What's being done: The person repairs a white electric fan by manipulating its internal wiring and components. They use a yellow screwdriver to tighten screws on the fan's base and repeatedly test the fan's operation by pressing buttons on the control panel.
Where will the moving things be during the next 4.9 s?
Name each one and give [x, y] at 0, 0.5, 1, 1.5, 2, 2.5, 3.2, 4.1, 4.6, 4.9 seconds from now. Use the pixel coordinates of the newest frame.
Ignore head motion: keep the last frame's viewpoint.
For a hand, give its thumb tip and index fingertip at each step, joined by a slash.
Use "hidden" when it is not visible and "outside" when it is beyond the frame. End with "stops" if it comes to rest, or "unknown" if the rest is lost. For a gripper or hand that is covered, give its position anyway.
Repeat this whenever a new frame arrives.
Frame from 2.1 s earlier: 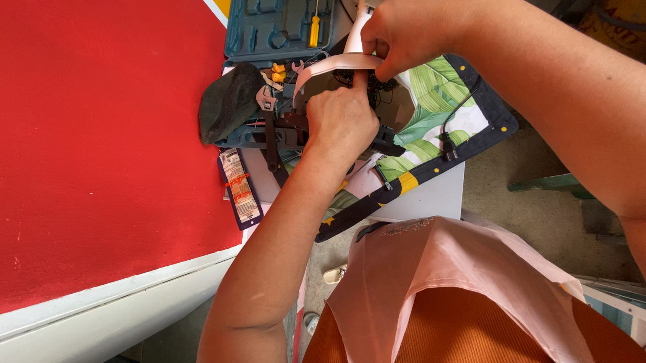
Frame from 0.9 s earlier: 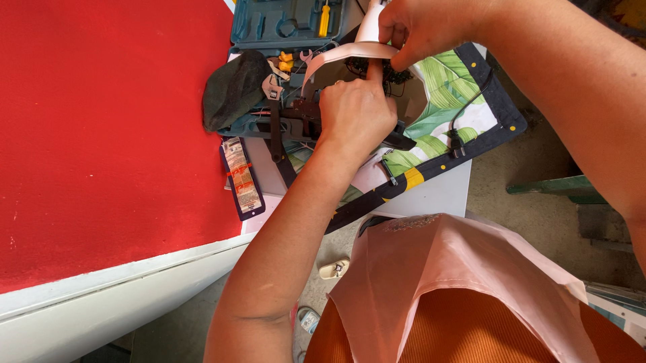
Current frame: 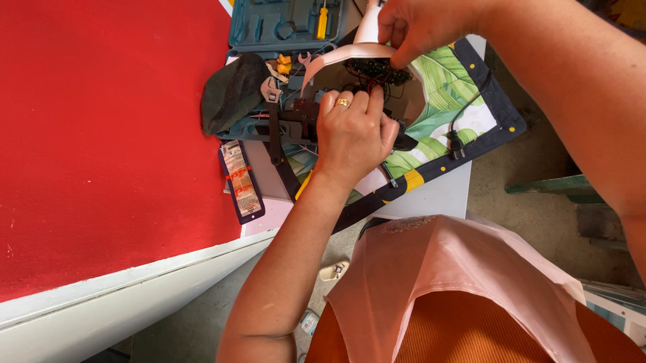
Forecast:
left hand: [384, 114]/[377, 95] [393, 108]/[380, 65] [392, 108]/[378, 68] [393, 108]/[378, 81] [394, 108]/[380, 91] [395, 109]/[383, 74] [394, 106]/[380, 96] [397, 106]/[383, 99] stops
right hand: [393, 68]/[384, 46] [396, 69]/[386, 47] [399, 71]/[384, 31] [400, 72]/[381, 37] [399, 74]/[381, 39] [399, 73]/[388, 37] [404, 75]/[394, 42] [401, 76]/[388, 22] [397, 80]/[381, 42] [401, 81]/[383, 42]

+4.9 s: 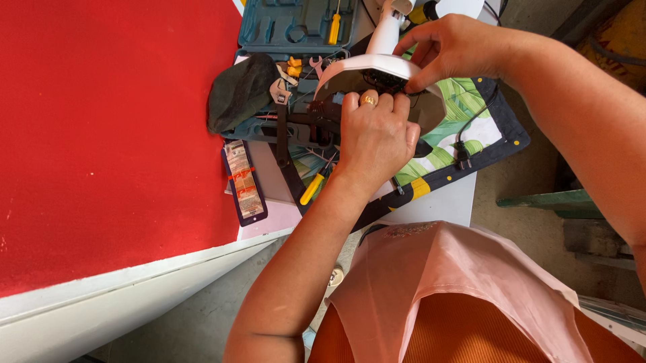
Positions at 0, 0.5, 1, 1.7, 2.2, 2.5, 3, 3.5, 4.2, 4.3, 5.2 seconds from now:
left hand: [410, 120]/[398, 113] [411, 120]/[400, 108] [411, 122]/[402, 112] [412, 125]/[399, 101] [411, 126]/[401, 97] [414, 123]/[402, 111] [416, 123]/[404, 112] [417, 117]/[397, 76] [414, 127]/[392, 59] [411, 128]/[395, 68] [411, 121]/[413, 77]
right hand: [413, 95]/[397, 56] [410, 99]/[398, 60] [416, 100]/[404, 48] [403, 80]/[392, 57] [409, 77]/[399, 59] [411, 77]/[399, 59] [415, 83]/[402, 64] [414, 83]/[403, 65] [418, 86]/[405, 61] stops

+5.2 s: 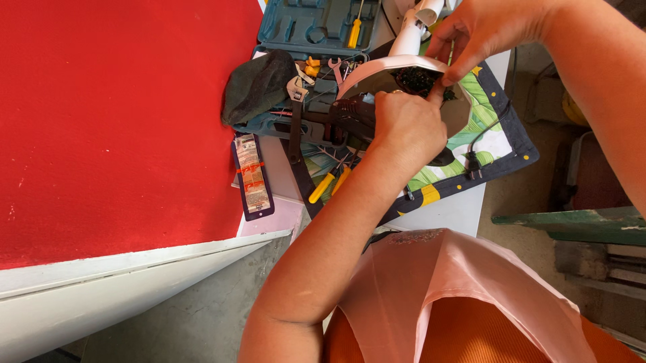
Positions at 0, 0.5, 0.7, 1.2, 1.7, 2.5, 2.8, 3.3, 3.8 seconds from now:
left hand: [434, 122]/[438, 79] [451, 123]/[440, 70] [453, 127]/[441, 68] [449, 129]/[448, 101] [450, 127]/[444, 86] [451, 128]/[438, 83] [451, 128]/[437, 75] [451, 125]/[437, 83] [457, 128]/[439, 130]
right hand: [443, 89]/[432, 57] [464, 91]/[446, 68] [465, 94]/[445, 68] [463, 93]/[445, 66] [460, 94]/[442, 63] [458, 93]/[443, 65] [459, 93]/[441, 62] [460, 91]/[449, 67] [465, 89]/[448, 53]

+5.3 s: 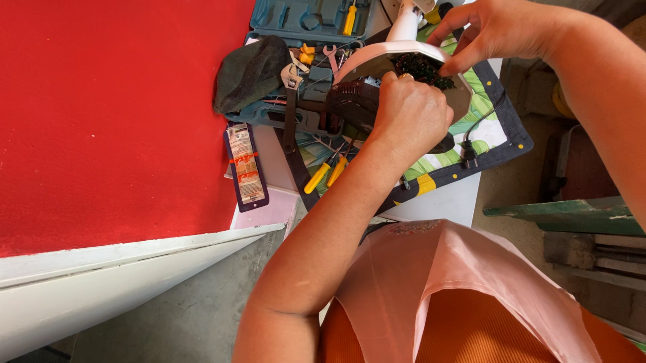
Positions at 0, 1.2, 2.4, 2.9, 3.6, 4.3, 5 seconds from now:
white electric fan: [400, 47] [395, 48] [396, 47] [396, 49] [398, 52] [395, 53] [387, 53]
left hand: [443, 105]/[427, 116] [436, 99]/[424, 58] [436, 99]/[423, 70] [431, 104]/[421, 61] [426, 100]/[418, 74] [446, 117]/[428, 119] [444, 118]/[433, 115]
right hand: [446, 79]/[432, 42] [445, 73]/[429, 44] [440, 79]/[429, 44] [440, 80]/[428, 43] [435, 83]/[425, 48] [434, 67]/[438, 54] [445, 53]/[455, 53]

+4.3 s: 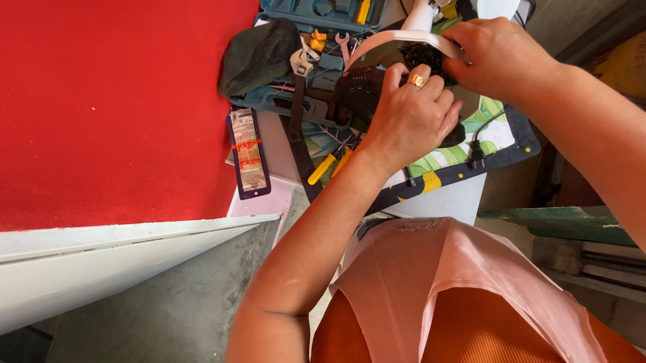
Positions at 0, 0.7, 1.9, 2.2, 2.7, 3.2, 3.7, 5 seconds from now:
white electric fan: [412, 38] [403, 39] [409, 30] [407, 34] [409, 35] [409, 40] [437, 21] [428, 29]
left hand: [461, 107]/[442, 109] [458, 108]/[447, 105] [461, 110]/[444, 109] [460, 108]/[444, 108] [461, 109]/[448, 104] [461, 112]/[440, 106] [459, 82]/[454, 41] [456, 93]/[451, 68]
right hand: [449, 57]/[455, 44] [461, 45]/[471, 45] [448, 39]/[470, 36] [454, 44]/[470, 41] [462, 48]/[469, 44] [440, 56]/[456, 48] [470, 54]/[459, 47] [453, 63]/[436, 62]

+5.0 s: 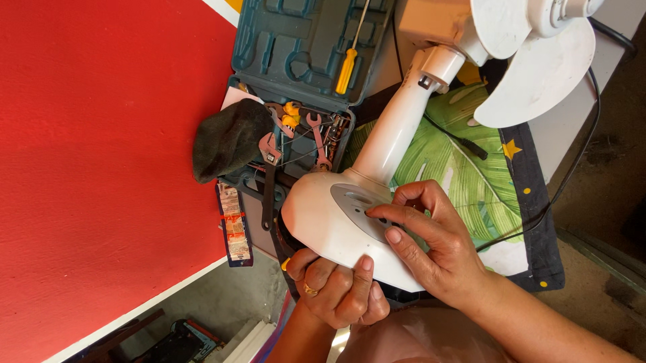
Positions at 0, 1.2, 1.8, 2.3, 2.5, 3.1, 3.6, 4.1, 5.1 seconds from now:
white electric fan: [378, 156] [382, 152] [382, 152] [379, 151] [381, 151] [381, 152] [378, 153] [376, 153] [344, 195]
left hand: [374, 284]/[370, 258] [372, 281]/[371, 253] [371, 278]/[368, 254] [368, 276]/[367, 252] [369, 276]/[368, 253] [369, 277]/[367, 255] [371, 278]/[367, 256] [368, 275]/[366, 250] [343, 301]/[335, 312]
right hand: [388, 234]/[377, 212] [406, 228]/[389, 214] [409, 232]/[390, 214] [414, 231]/[396, 214] [402, 230]/[383, 212] [387, 225]/[371, 210] [377, 238]/[369, 213] [371, 213]/[365, 204] [360, 244]/[362, 213]

